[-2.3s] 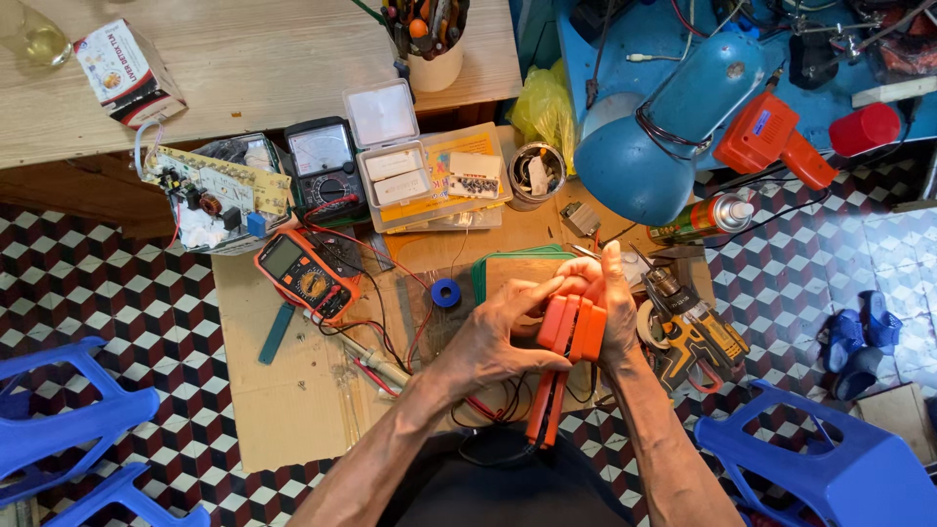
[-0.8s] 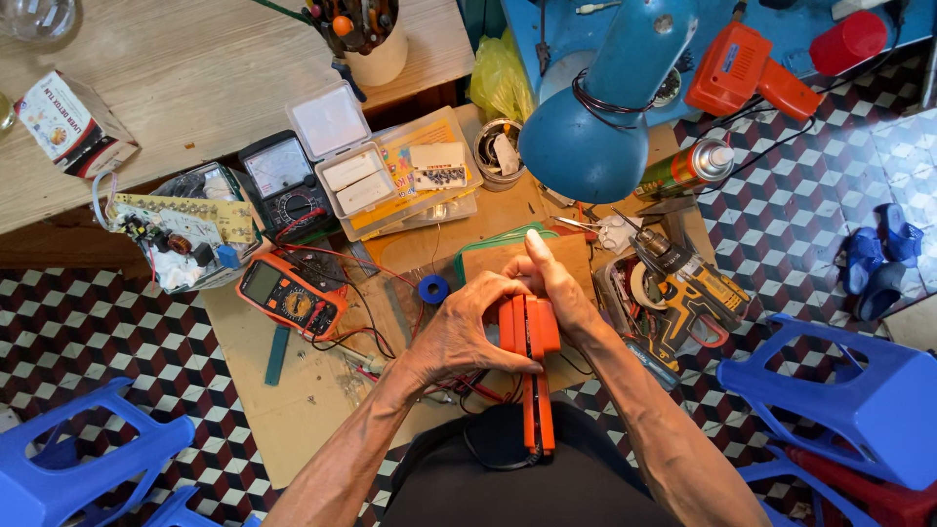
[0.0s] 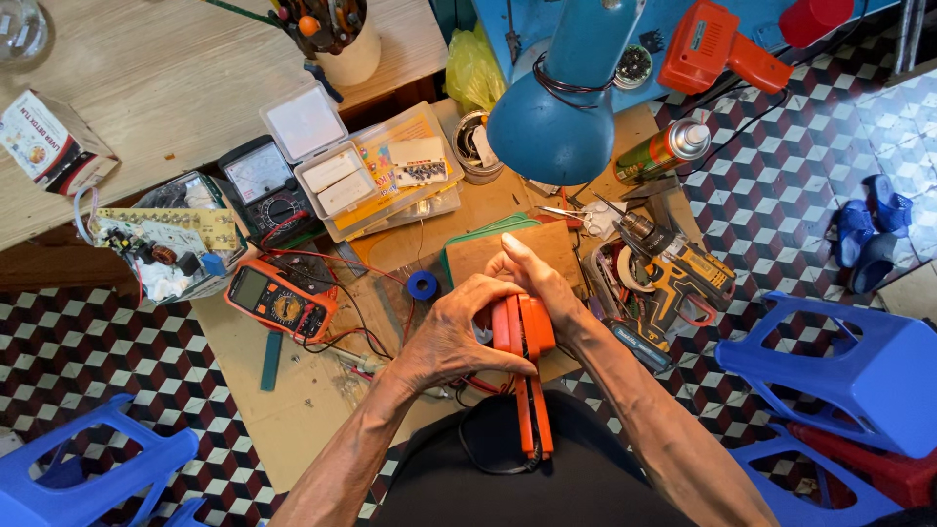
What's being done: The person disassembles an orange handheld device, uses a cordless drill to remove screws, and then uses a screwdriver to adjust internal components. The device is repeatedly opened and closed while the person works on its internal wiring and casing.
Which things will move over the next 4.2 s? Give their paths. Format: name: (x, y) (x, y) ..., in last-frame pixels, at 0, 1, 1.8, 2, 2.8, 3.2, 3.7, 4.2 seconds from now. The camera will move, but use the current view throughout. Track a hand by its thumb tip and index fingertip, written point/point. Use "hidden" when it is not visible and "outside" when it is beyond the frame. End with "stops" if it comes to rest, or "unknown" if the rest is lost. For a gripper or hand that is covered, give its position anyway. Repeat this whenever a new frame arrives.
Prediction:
orange soldering gun: (523, 340) (521, 341) (515, 329) (502, 315) (498, 320) (482, 319) (510, 320) (511, 316)
left hand: (528, 374)/(520, 290) (528, 370)/(516, 298) (524, 359)/(493, 285) (516, 352)/(476, 281) (513, 358)/(469, 302) (502, 352)/(460, 296) (359, 362)/(358, 361) (354, 374)/(328, 367)
right hand: (510, 238)/(489, 280) (508, 255)/(487, 281) (540, 225)/(518, 258) (545, 227)/(515, 257) (557, 243)/(498, 275) (522, 239)/(493, 278) (497, 233)/(504, 270) (494, 231)/(508, 271)

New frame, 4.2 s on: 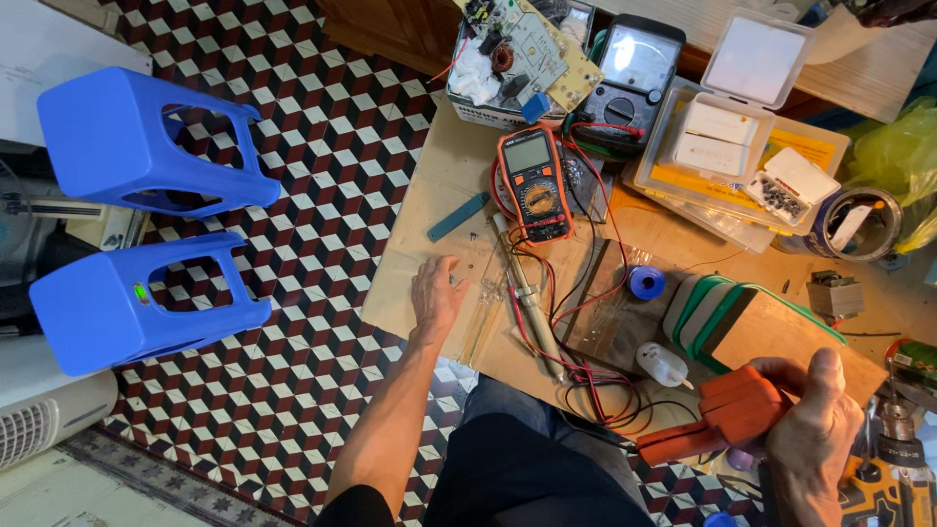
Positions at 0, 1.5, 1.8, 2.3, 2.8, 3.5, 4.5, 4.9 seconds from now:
orange soldering gun: (733, 411) (755, 460) (786, 461) (831, 458) (827, 432) (857, 460) (854, 408) (812, 391)
left hand: (467, 283)/(455, 259) (760, 405)/(756, 397) (795, 412)/(786, 407) (852, 422)/(850, 411) (848, 481)/(855, 394) (832, 493)/(919, 434) (754, 465)/(868, 488) (781, 453)/(743, 377)
right hand: (837, 351)/(756, 371) (888, 432)/(813, 398) (911, 435)/(835, 404) outside/(879, 405) outside/(881, 396) outside/(909, 418) (873, 471)/(806, 423) (841, 459)/(793, 410)

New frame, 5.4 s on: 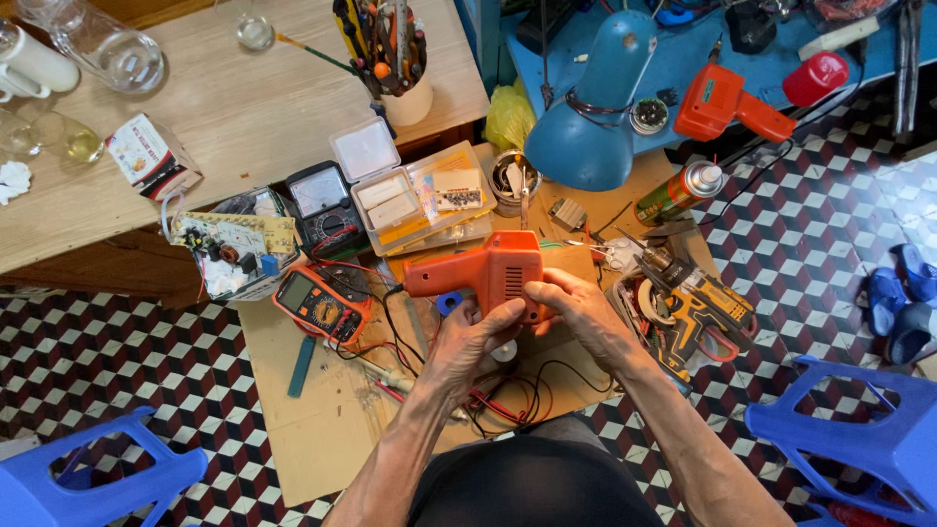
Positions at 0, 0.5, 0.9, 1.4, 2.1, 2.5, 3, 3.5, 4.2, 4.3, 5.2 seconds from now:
orange soldering gun: (495, 272) (505, 271) (515, 283) (493, 272) (476, 259) (475, 260) (497, 260) (513, 266) (579, 293) (574, 297) (544, 381)
yellow and black cordless drill: (697, 302) (693, 313) (696, 317) (723, 318) (625, 335) (631, 333) (625, 334) (588, 335) (626, 382) (626, 386) (605, 465)
left hand: (514, 306)/(509, 294) (529, 297)/(509, 274) (544, 306)/(521, 292) (516, 291)/(509, 278) (482, 274)/(482, 251) (475, 274)/(485, 256) (503, 278)/(500, 258) (541, 286)/(530, 263) (632, 335)/(597, 301) (626, 336)/(594, 307) (569, 416)/(553, 389)
right hand: (532, 282)/(518, 277) (701, 315)/(702, 328) (672, 321)/(678, 324) (695, 334)/(695, 328) (601, 349)/(598, 364) (604, 343)/(602, 358) (594, 341)/(590, 355) (572, 323)/(554, 335) (589, 350)/(581, 360) (593, 353)/(578, 360) (580, 437)/(571, 445)

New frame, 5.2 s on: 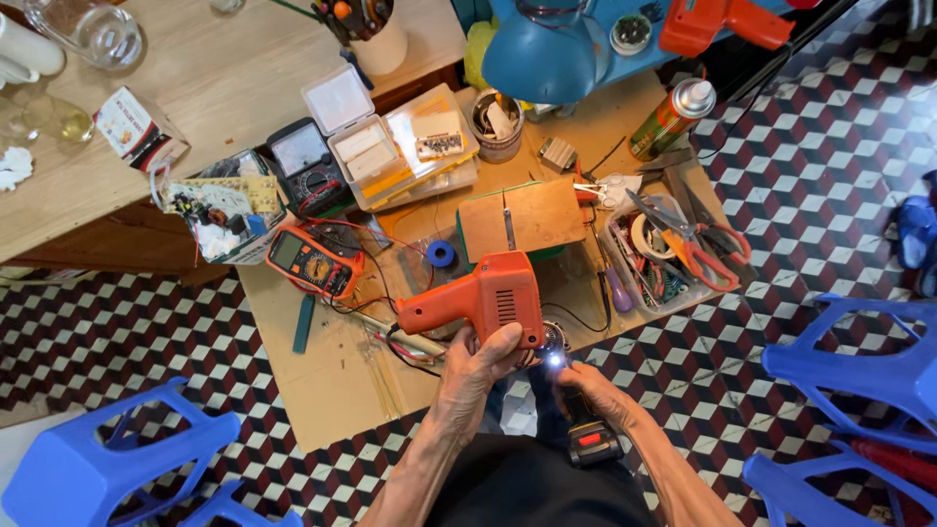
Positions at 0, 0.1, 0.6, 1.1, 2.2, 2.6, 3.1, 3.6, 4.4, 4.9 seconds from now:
yellow and black cordless drill: (571, 392) (569, 387) (564, 371) (559, 359) (549, 362) stops
looped grey wire: hidden hidden hidden hidden hidden hidden hidden (604, 228) (572, 274) (558, 275)
left hand: (508, 330)/(506, 312) (508, 328)/(506, 312) (508, 312)/(504, 307) (495, 311)/(491, 310) (497, 316)/(493, 314) (510, 320)/(504, 316) (506, 315)/(501, 310) stops
right hand: (555, 369)/(550, 379) (553, 372)/(549, 384) (550, 372)/(549, 388) (543, 365)/(549, 379) (540, 363)/(541, 374) (542, 367)/(544, 379) (617, 274)/(621, 272) (599, 266)/(592, 269) (536, 306)/(535, 293) (535, 305)/(536, 291)

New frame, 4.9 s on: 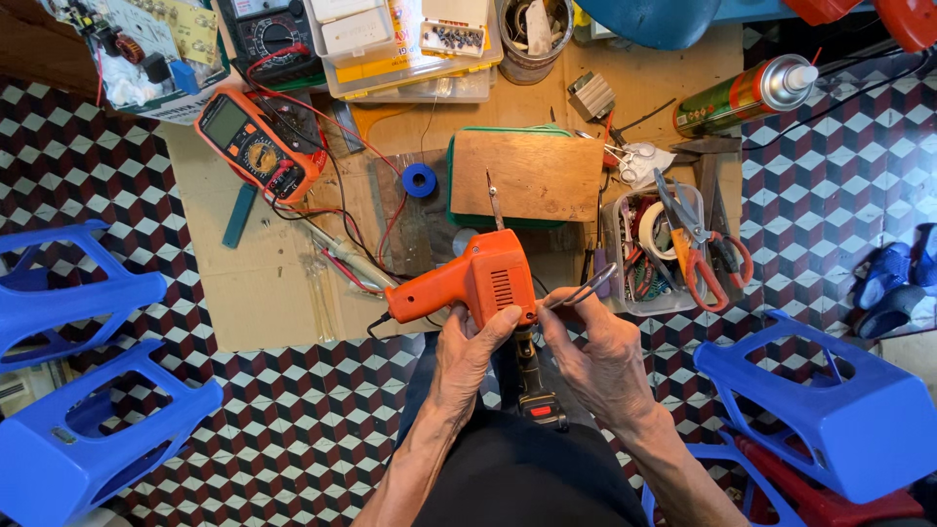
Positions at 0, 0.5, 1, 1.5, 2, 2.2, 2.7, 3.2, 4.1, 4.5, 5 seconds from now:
looped grey wire: (586, 290) (586, 279) (599, 298) (604, 308) (588, 330) (607, 325) (601, 319) (659, 253) hidden hidden hidden
right hand: (545, 317)/(551, 299) (545, 316)/(551, 300) (546, 319)/(552, 301) (547, 318)/(553, 301) (538, 325)/(539, 307) (547, 319)/(558, 302) (541, 320)/(547, 301) (649, 286)/(656, 284) (518, 348)/(512, 349) stops

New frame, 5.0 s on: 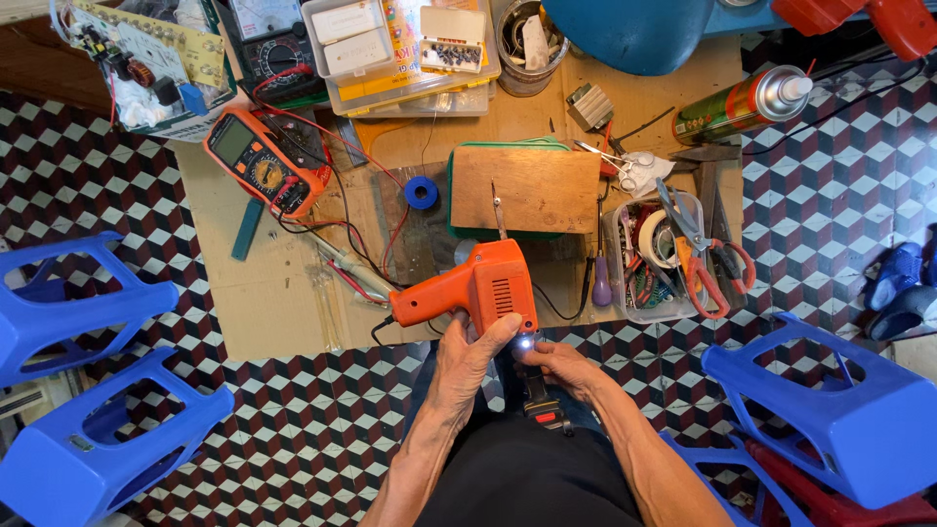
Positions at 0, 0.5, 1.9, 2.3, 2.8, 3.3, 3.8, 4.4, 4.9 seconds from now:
looped grey wire: hidden hidden hidden (666, 258) hidden hidden hidden hidden (699, 288)
right hand: (523, 355)/(516, 354) (520, 357)/(515, 359) (660, 277)/(673, 269) (669, 265)/(681, 264) (679, 277)/(688, 272) (656, 280)/(664, 281) (677, 291)/(694, 281) (681, 269)/(688, 263) (648, 294)/(642, 286)

